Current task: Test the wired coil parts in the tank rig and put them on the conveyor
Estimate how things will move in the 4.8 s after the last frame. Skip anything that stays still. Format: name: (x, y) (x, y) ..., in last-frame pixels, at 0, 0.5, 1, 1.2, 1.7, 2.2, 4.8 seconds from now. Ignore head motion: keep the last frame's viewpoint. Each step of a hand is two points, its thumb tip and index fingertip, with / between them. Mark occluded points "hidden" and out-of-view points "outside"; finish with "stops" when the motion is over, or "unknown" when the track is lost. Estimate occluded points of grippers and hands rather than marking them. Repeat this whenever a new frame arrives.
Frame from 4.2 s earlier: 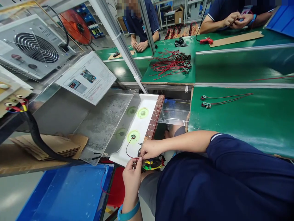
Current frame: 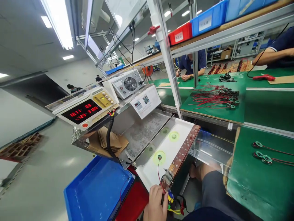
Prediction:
coil part with red and black wires: (160, 157) (157, 160) (154, 163) (154, 163) (156, 161) (155, 160) outside
left hand: (164, 193)/(165, 197) (164, 194)/(166, 197) (159, 170)/(159, 173) (158, 169)/(159, 172) (157, 169)/(159, 175) (156, 170)/(157, 176) unknown

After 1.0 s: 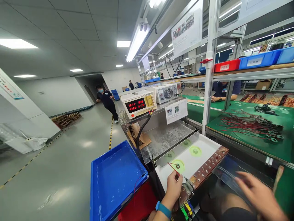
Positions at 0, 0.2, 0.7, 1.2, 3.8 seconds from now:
coil part with red and black wires: (178, 166) (178, 166) (177, 166) (176, 165) outside
right hand: (226, 176)/(225, 173) (195, 169)/(192, 164) (181, 168)/(178, 164) (179, 168)/(177, 165) outside

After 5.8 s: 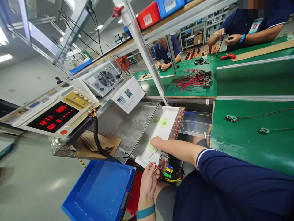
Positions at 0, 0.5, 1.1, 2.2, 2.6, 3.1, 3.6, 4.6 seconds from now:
coil part with red and black wires: (152, 145) (155, 143) (152, 145) (155, 143) (157, 142) stops
left hand: (156, 165)/(154, 165) (154, 161)/(152, 162) (155, 159)/(155, 162) (164, 165)/(163, 168) (165, 165)/(164, 169) unknown
right hand: (154, 147)/(153, 146) (158, 141)/(157, 142) (161, 161)/(161, 162) (176, 139)/(175, 140) (182, 133)/(182, 133) stops

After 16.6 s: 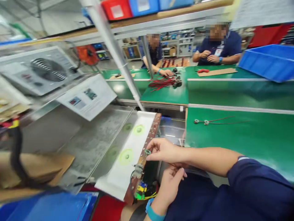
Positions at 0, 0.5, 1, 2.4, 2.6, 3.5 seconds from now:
coil part with red and black wires: (148, 152) (123, 156) (121, 158) (130, 154) stops
left hand: (183, 168)/(183, 170) (125, 189)/(130, 188) (125, 186)/(125, 185) (141, 177)/(135, 179) (142, 178)/(136, 179) (138, 183)/(133, 186)
right hand: (146, 160)/(148, 151) (127, 158)/(125, 157) unknown

